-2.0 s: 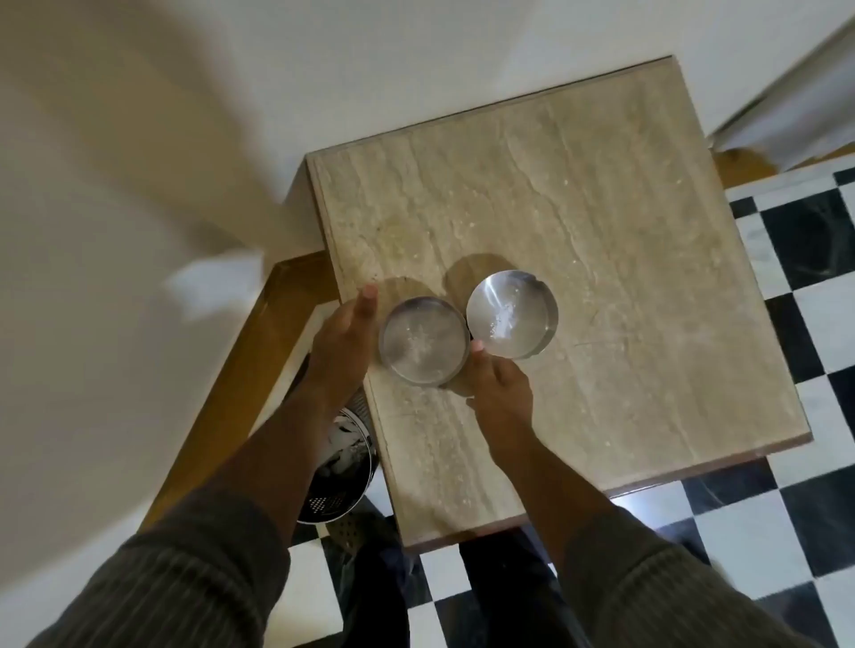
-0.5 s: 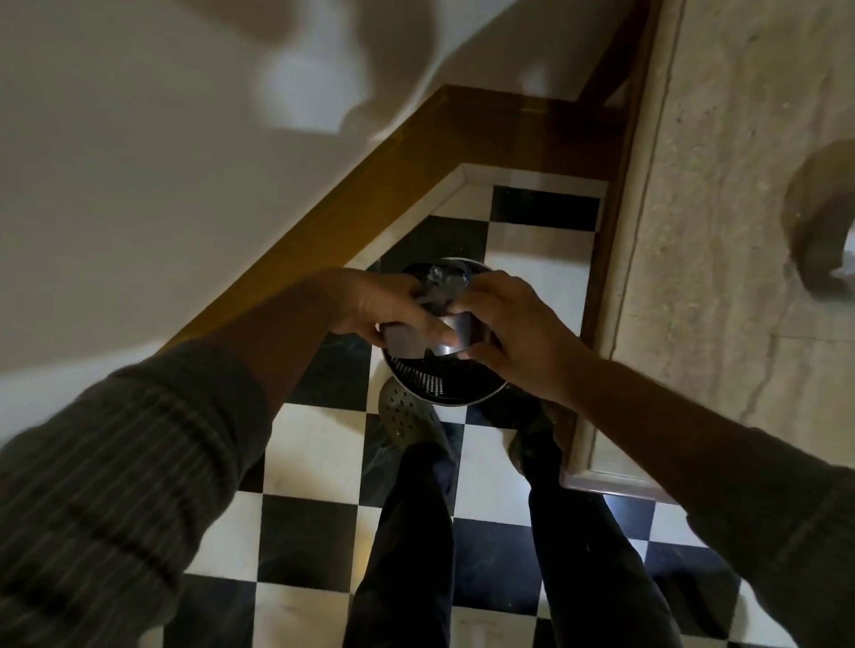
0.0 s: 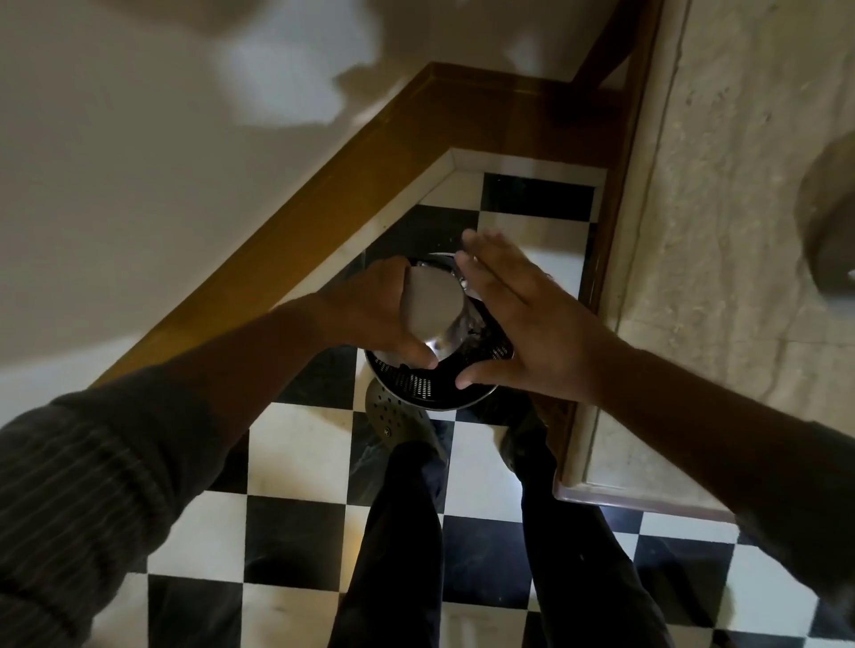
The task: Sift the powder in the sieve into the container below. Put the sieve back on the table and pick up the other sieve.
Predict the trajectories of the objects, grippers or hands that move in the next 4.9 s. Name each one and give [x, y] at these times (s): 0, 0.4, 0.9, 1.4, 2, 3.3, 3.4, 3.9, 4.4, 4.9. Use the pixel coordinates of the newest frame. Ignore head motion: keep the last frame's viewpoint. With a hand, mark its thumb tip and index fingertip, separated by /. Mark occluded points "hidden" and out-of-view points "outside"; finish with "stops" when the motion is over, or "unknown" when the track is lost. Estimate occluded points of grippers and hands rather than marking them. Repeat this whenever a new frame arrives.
round steel dish (sieve): [430, 310] [445, 301] [448, 315] [451, 321] [446, 331] [598, 229] [688, 212] [757, 223] [759, 215] [759, 215]
left hand: [435, 369]/[421, 275] [453, 364]/[420, 244] [460, 378]/[427, 268] [463, 388]/[433, 278] [465, 388]/[434, 277] [553, 154]/[536, 189] [664, 122]/[621, 167] [760, 143]/[744, 171] [694, 245]/[704, 268] outside
right hand: [456, 373]/[469, 252] [442, 412]/[497, 261] [451, 451]/[446, 320] [455, 465]/[438, 329] [470, 427]/[448, 323] [663, 243]/[647, 251] [731, 235]/[711, 249] [779, 259]/[762, 258] outside/[819, 315] outside

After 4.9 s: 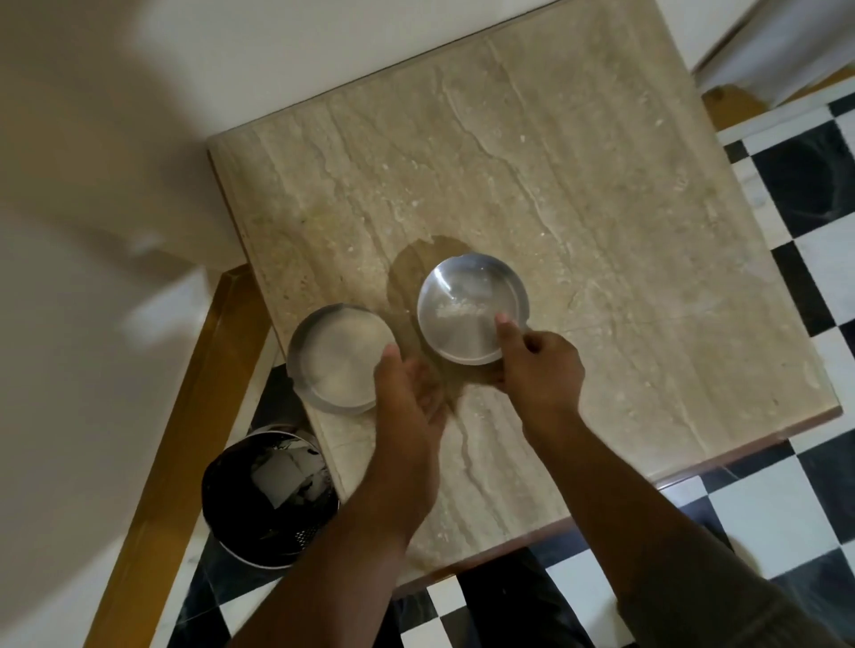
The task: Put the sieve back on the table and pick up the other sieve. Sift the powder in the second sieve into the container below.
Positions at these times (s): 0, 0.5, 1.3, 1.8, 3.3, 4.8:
round steel dish (sieve): [472, 309] [471, 312] [190, 494] [202, 531] [244, 495] [232, 505]
left hand: [389, 344]/[440, 343] [393, 299]/[444, 303] [61, 515]/[141, 483] [119, 529]/[168, 522] [260, 551]/[225, 460] [141, 503]/[197, 490]
right hand: [502, 314]/[497, 344] [517, 333]/[518, 339] [242, 490]/[247, 493] [223, 543]/[233, 514] [244, 601]/[219, 485] [280, 497]/[280, 505]

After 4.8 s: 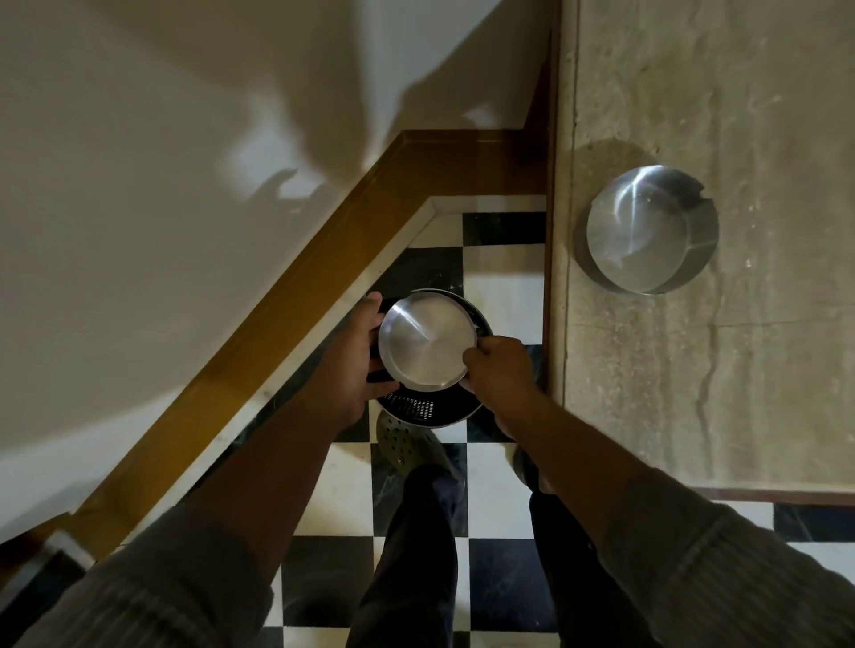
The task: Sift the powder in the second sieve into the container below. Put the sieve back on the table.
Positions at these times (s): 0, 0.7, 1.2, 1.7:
round steel dish (sieve): [427, 341] [761, 186] [811, 238] [829, 233]
left hand: [373, 295]/[398, 312] [709, 92]/[706, 151] [820, 182]/[805, 224] [850, 172]/[795, 225]
right hand: [469, 354]/[461, 363] [812, 219]/[784, 233] outside/[845, 271] outside

